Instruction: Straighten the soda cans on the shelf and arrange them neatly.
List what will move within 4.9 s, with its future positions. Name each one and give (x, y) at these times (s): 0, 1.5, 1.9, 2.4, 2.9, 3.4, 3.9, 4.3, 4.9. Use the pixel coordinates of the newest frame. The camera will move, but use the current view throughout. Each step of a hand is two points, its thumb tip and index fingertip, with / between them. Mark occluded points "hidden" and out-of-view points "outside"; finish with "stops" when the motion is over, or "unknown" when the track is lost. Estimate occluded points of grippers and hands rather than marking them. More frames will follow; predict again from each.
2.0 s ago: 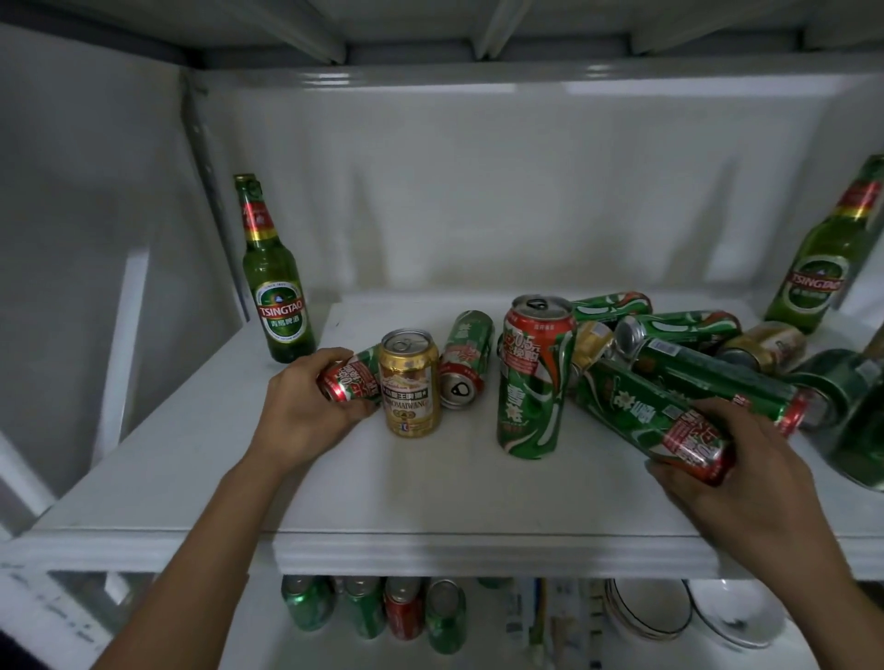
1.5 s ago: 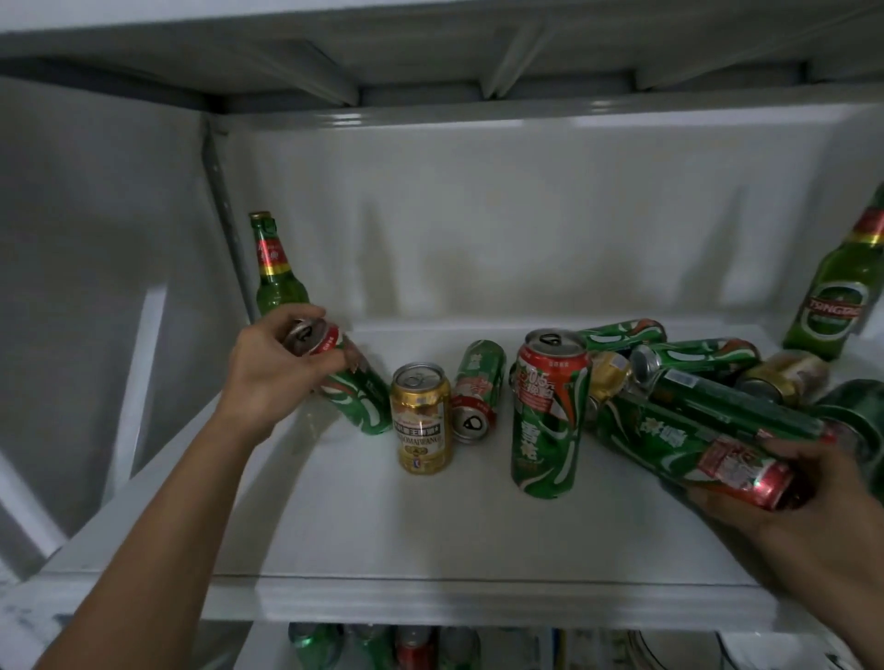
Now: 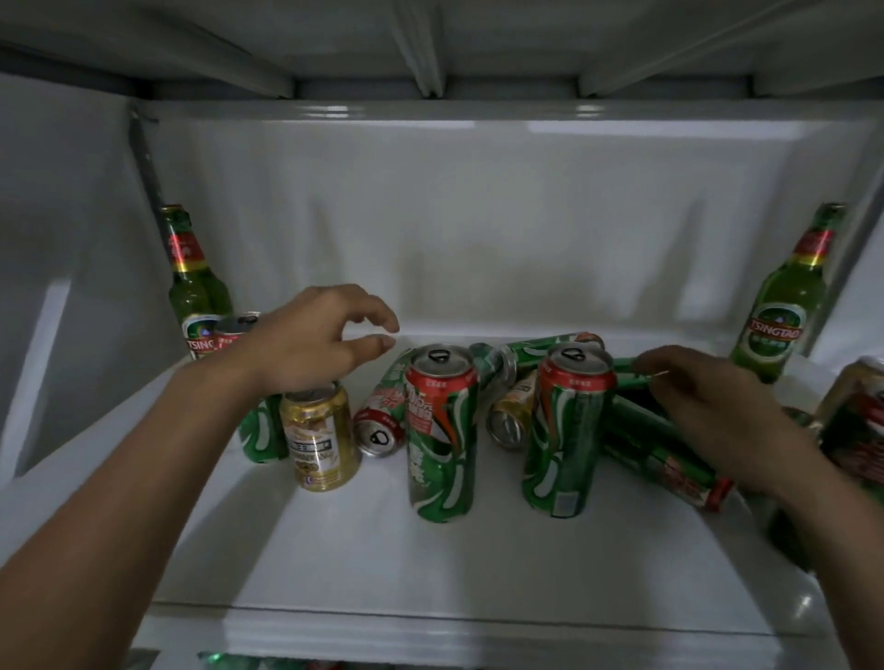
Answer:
tall green and red can: (389, 403) (403, 341) (383, 365) (383, 366) (386, 347) stops
tall green and red can: (660, 453) (657, 400) (641, 395) stops
left hand: (393, 337)/(401, 327) (407, 356)/(402, 322) (411, 328)/(403, 305) (408, 330)/(402, 299) (455, 273)/(463, 258) (501, 288)/(507, 291) (495, 341)/(497, 333) (537, 352)/(533, 322) (526, 373)/(522, 350)
right hand: (654, 378)/(628, 368) (619, 375)/(645, 312) (618, 374)/(646, 316) (617, 377)/(650, 309) outside/(874, 230) (879, 318)/(862, 314) (723, 353)/(707, 350) (642, 376)/(613, 346) (636, 409)/(592, 363)

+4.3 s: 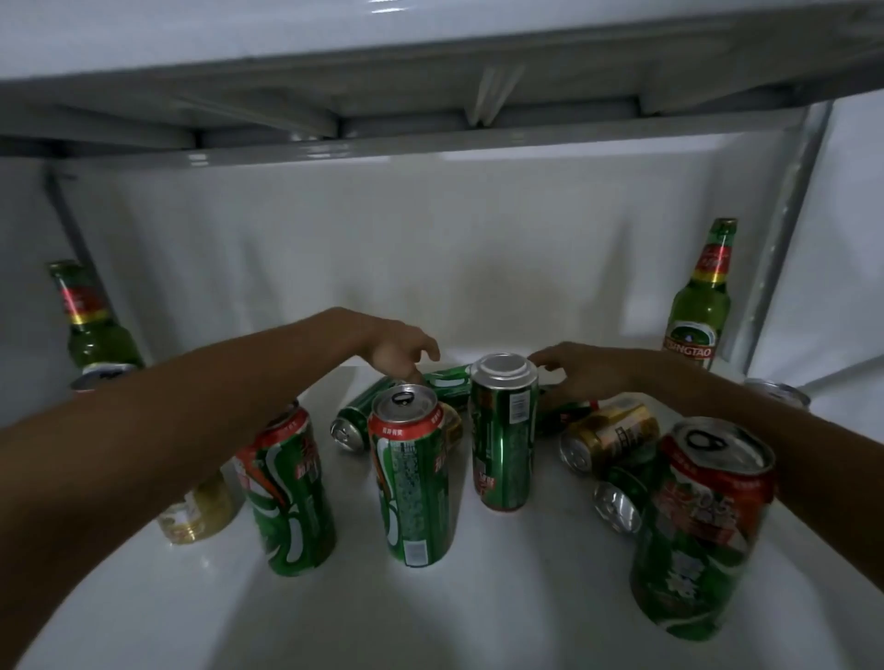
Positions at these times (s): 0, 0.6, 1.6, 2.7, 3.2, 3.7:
tall green and red can: (449, 383) (453, 385) (461, 363) stops
tall green and red can: (564, 412) hidden (540, 371) stops
short green Tsingtao can: (359, 417) (359, 417) (359, 417) (362, 415) (361, 407) (367, 390)
short gold can: (608, 435) (608, 435) (608, 435) (596, 433) (589, 433) (590, 411)
left hand: (428, 385)/(436, 352) (429, 404)/(433, 380) (471, 340)/(481, 307) (372, 407)/(387, 373) (362, 434)/(369, 389) (361, 409)/(376, 379)
right hand: (531, 405)/(511, 374) (525, 441)/(487, 392) (538, 378)/(533, 330) (589, 444)/(569, 409) (587, 469)/(556, 411) (579, 432)/(573, 404)

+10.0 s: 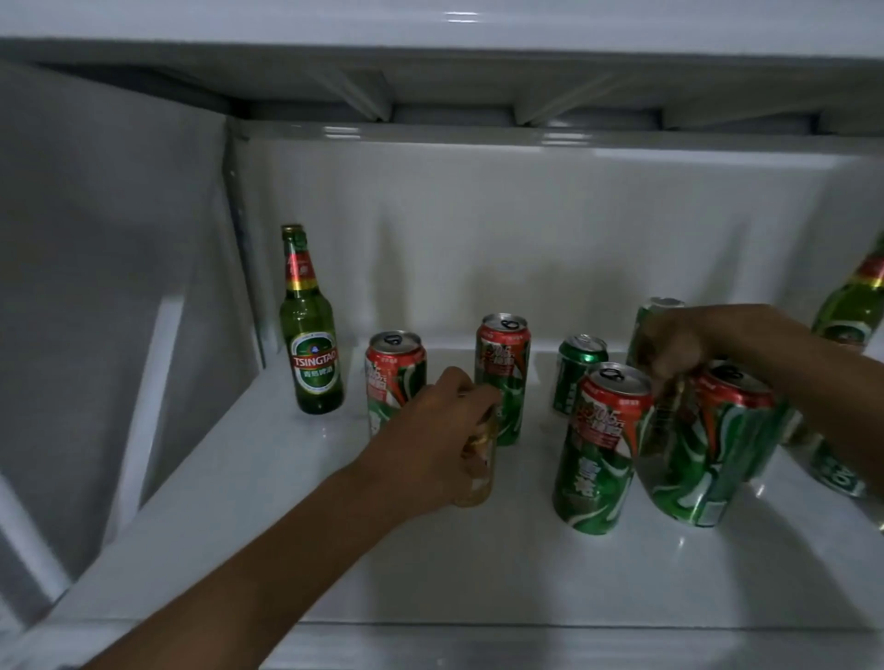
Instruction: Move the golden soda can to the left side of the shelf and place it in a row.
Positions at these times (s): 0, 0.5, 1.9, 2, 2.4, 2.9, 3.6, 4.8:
short gold can: (474, 453) (341, 361) (239, 438) (240, 435) (233, 435) stops
short gold can: (666, 407) (606, 288) (288, 435) (289, 433) (291, 430) (285, 415) stops
left hand: (475, 465)/(501, 400) (345, 372)/(350, 284) (245, 441)/(258, 375) (247, 439)/(256, 373) (244, 442)/(259, 370) (315, 303)/(320, 278) outside (872, 372)/(845, 344)
right hand: (662, 408)/(662, 391) (571, 284)/(590, 246) (247, 424)/(280, 382) (238, 421)/(280, 384) (239, 422)/(282, 383) (427, 289)/(426, 300) outside outside

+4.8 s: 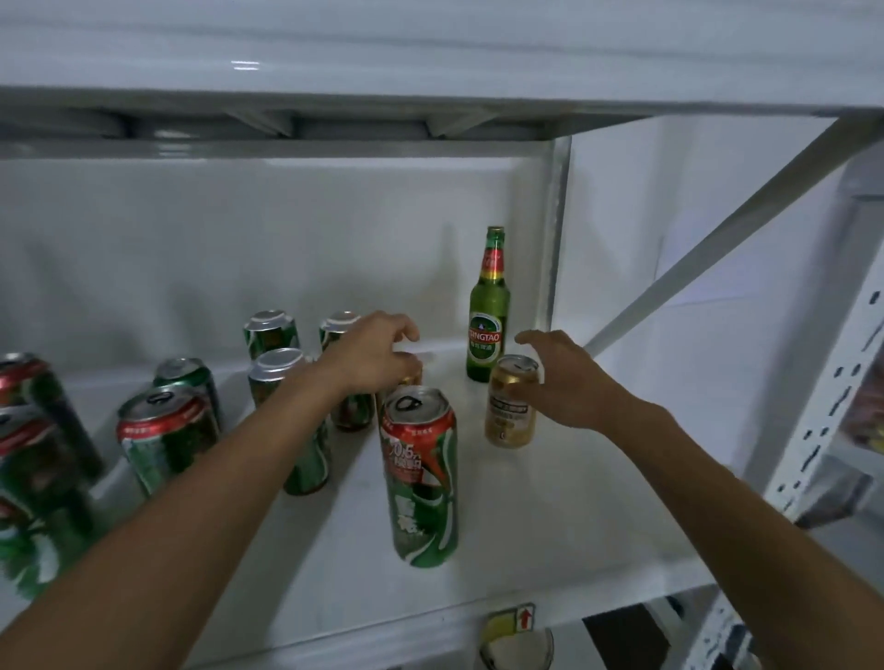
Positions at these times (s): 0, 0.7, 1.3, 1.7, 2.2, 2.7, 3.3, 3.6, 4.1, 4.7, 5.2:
short gold can: (398, 384) (403, 375) (305, 310) (23, 366) hidden hidden outside outside outside outside outside
short gold can: (512, 401) (513, 385) (443, 261) (230, 281) outside outside outside outside outside outside hidden
left hand: (421, 365)/(417, 340) (425, 380)/(425, 357) (302, 290)/(333, 242) (27, 314)/(62, 233) unknown
right hand: (504, 390)/(516, 340) (494, 386)/(504, 351) (404, 271)/(421, 226) (160, 294)/(189, 230) outside unknown

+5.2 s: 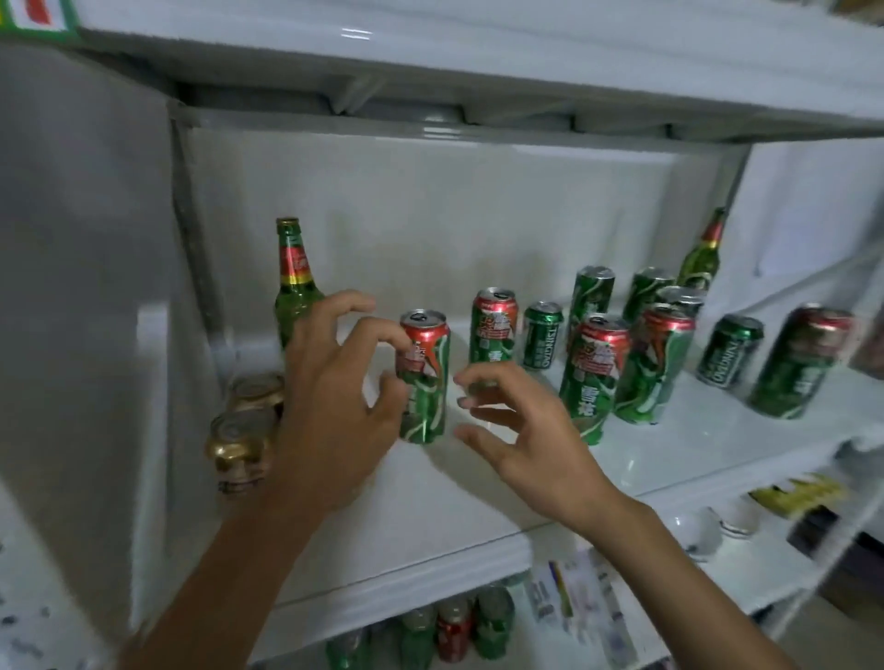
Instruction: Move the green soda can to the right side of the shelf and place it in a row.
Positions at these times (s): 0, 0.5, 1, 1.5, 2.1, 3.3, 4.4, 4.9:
short green Tsingtao can: (541, 336) (541, 336) (541, 336) (541, 336) (547, 338) (792, 274) (782, 328) hidden
short green Tsingtao can: (729, 351) (729, 351) (729, 351) (729, 351) (741, 350) (832, 320) (834, 329) hidden
left hand: (387, 378)/(399, 348) (729, 334)/(737, 303) (662, 289)/(673, 269) (610, 286)/(615, 275) (566, 334)/(551, 311) (806, 267)/(793, 245) (845, 261)/(822, 234) (768, 313)/(718, 289)
right hand: (456, 430)/(455, 383) (854, 391)/(859, 363) (800, 323)/(794, 303) (761, 280)/(759, 283) (752, 333)/(721, 327) (834, 306)/(812, 301) (819, 303)/(794, 291) (838, 225)/(817, 225)

